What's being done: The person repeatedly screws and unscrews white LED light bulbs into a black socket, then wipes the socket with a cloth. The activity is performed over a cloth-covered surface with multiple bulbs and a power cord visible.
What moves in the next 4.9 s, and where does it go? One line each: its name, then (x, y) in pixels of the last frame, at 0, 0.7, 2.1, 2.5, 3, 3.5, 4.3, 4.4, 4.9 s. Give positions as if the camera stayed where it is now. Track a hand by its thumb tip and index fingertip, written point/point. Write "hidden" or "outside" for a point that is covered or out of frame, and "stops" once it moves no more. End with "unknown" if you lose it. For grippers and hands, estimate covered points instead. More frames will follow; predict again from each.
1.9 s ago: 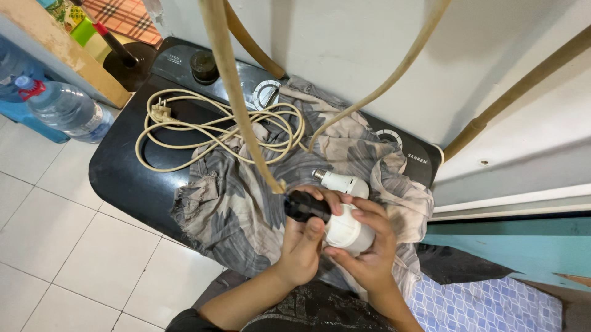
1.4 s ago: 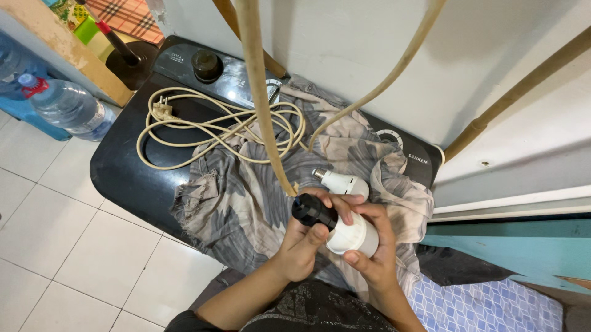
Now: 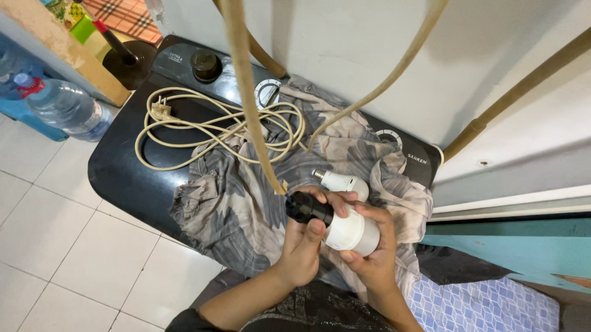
black bulb socket on a cord: (307, 207) (301, 203) (301, 211) (296, 205) (298, 207) (303, 210) (293, 206) (290, 206) (295, 203)
white cylindrical LED bulb: (353, 231) (344, 223) (348, 227) (347, 224) (348, 225) (350, 229) (360, 217) (379, 198) (369, 164)
left hand: (315, 226)/(326, 202) (307, 218)/(315, 193) (305, 228)/(315, 201) (299, 220)/(311, 194) (303, 221)/(313, 196) (303, 227)/(316, 199) (295, 223)/(306, 194) (296, 222)/(305, 195) (300, 218)/(308, 191)
right hand: (343, 251)/(360, 211) (370, 233)/(353, 201) (377, 234)/(346, 202) (340, 250)/(369, 219) (364, 246)/(362, 204) (380, 239)/(351, 201) (361, 248)/(380, 216) (383, 221)/(402, 187) (369, 180)/(382, 159)

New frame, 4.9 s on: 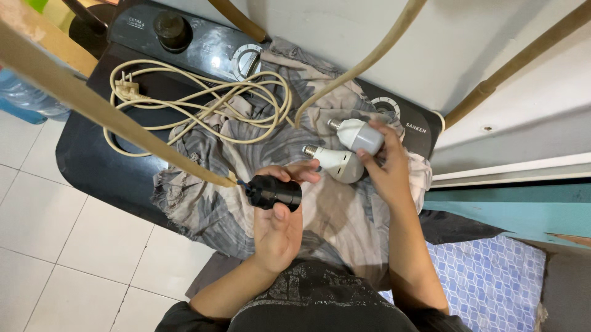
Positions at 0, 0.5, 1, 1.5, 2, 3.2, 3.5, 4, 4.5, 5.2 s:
black bulb socket on a cord: (274, 193) (281, 192) (279, 198) (277, 194) (289, 202) (287, 203) (275, 203) (286, 205) (284, 201) (285, 199)
white pear-shaped LED bulb: (338, 164) (338, 164) (337, 172) (350, 233) (339, 240) (341, 233) stops
left hand: (280, 211)/(290, 176) (287, 208)/(294, 177) (283, 216)/(294, 181) (274, 211)/(295, 179) (291, 224)/(309, 190) (291, 226)/(305, 191) (283, 227)/(291, 189) (292, 231)/(304, 194) (291, 225)/(303, 188) (291, 221)/(302, 186)
right hand: (361, 152)/(374, 128) (346, 178)/(362, 155) (333, 186)/(348, 162) (355, 240)/(375, 196) (342, 245)/(364, 198) (375, 239)/(342, 197) (331, 257)/(364, 193) (363, 243)/(345, 190) (337, 247)/(359, 191) (326, 246)/(361, 197)

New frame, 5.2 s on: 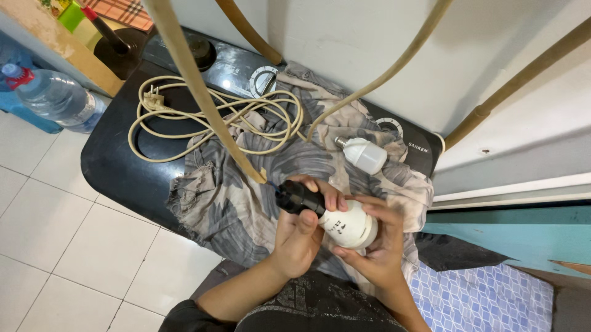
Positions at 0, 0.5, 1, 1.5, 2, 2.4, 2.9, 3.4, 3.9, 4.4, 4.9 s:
black bulb socket on a cord: (300, 199) (304, 203) (311, 206) (302, 203) (308, 213) (304, 210) (310, 216) (308, 208) (307, 210) (302, 205) (306, 201)
white pear-shaped LED bulb: (349, 224) (350, 229) (353, 232) (349, 228) (353, 232) (351, 230) (356, 235) (357, 231) (352, 226) stops
left hand: (306, 217)/(315, 190) (308, 220)/(321, 192) (315, 225)/(328, 197) (308, 221)/(317, 196) (314, 229)/(325, 204) (307, 227)/(321, 198) (318, 235)/(330, 208) (318, 225)/(325, 199) (315, 228)/(323, 198) (307, 226)/(317, 195) (307, 217)/(320, 192)
right hand: (332, 250)/(367, 206) (373, 245)/(351, 203) (359, 253)/(357, 207) (337, 248)/(360, 203) (364, 255)/(358, 201) (387, 239)/(354, 199) (374, 247)/(350, 207) (345, 251)/(373, 208) (380, 233)/(347, 196) (346, 254)/(370, 206) (359, 249)/(370, 200)

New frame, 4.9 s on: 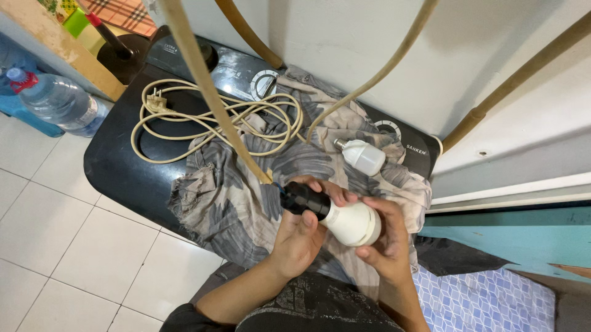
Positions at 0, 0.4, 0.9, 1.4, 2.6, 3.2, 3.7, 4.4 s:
black bulb socket on a cord: (306, 200) (302, 207) (300, 201) (303, 208) (302, 208) (286, 201) (292, 200) (292, 196)
white pear-shaped LED bulb: (354, 223) (350, 225) (352, 219) (354, 226) (351, 226) (361, 214) (343, 185) (344, 180)
left hand: (307, 215)/(320, 191) (304, 225)/(316, 196) (302, 218)/(312, 190) (309, 227)/(319, 197) (307, 227)/(315, 198) (295, 215)/(299, 187) (299, 216)/(303, 189) (298, 209)/(303, 186)
right hand: (358, 249)/(368, 201) (391, 237)/(354, 197) (343, 244)/(373, 210) (374, 247)/(362, 202) (392, 240)/(358, 196) (368, 239)/(375, 196) (341, 206)/(354, 180) (343, 200)/(356, 181)

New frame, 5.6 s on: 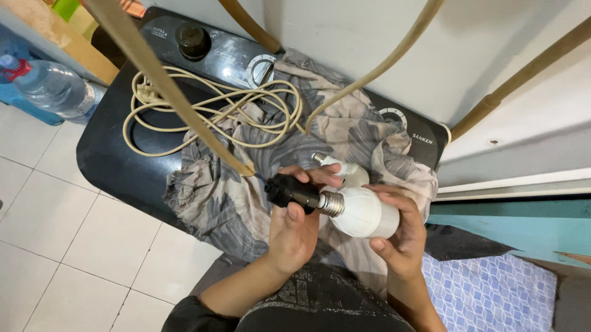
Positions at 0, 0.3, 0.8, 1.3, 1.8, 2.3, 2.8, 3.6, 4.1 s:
black bulb socket on a cord: (293, 193) (295, 198) (299, 206) (306, 223) (293, 209) (293, 206) (305, 217) (312, 222) (304, 210)
white cylindrical LED bulb: (363, 212) (354, 218) (353, 225) (354, 237) (348, 225) (347, 219) (357, 228) (360, 234) (355, 225)
left hand: (292, 211)/(309, 179) (294, 216)/(311, 183) (306, 225)/(317, 194) (317, 247)/(324, 213) (302, 229)/(313, 199) (303, 228)/(308, 192) (316, 240)/(323, 206) (322, 245)/(330, 212) (317, 232)/(321, 199)
right hand: (372, 239)/(382, 197) (360, 243)/(374, 201) (354, 249)/(371, 207) (398, 226)/(348, 199) (352, 252)/(368, 201) (339, 259)/(374, 195) (374, 250)/(363, 198) (385, 251)/(364, 201) (341, 250)/(367, 203)

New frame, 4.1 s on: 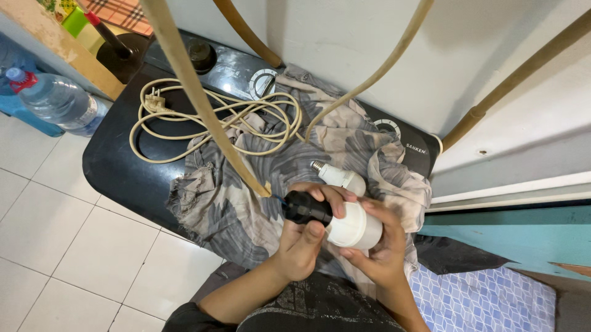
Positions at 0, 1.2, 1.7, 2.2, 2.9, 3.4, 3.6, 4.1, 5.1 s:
black bulb socket on a cord: (307, 208) (316, 220) (317, 224) (317, 219) (312, 205) (305, 205) (303, 203) (299, 205) (299, 200)
white cylindrical LED bulb: (355, 226) (356, 236) (356, 238) (357, 247) (350, 233) (346, 226) (347, 222) stops
left hand: (319, 228)/(323, 198) (327, 242)/(333, 212) (329, 249)/(334, 218) (319, 240)/(337, 213) (324, 226)/(331, 200) (312, 224)/(321, 198) (311, 221)/(320, 195) (305, 224)/(314, 194) (306, 218)/(314, 190)
right hand: (341, 251)/(366, 206) (368, 255)/(362, 208) (371, 252)/(356, 202) (398, 239)/(346, 205) (344, 251)/(355, 204) (378, 220)/(340, 195) (367, 240)/(357, 200) (384, 243)/(365, 190) (373, 236)/(356, 203)

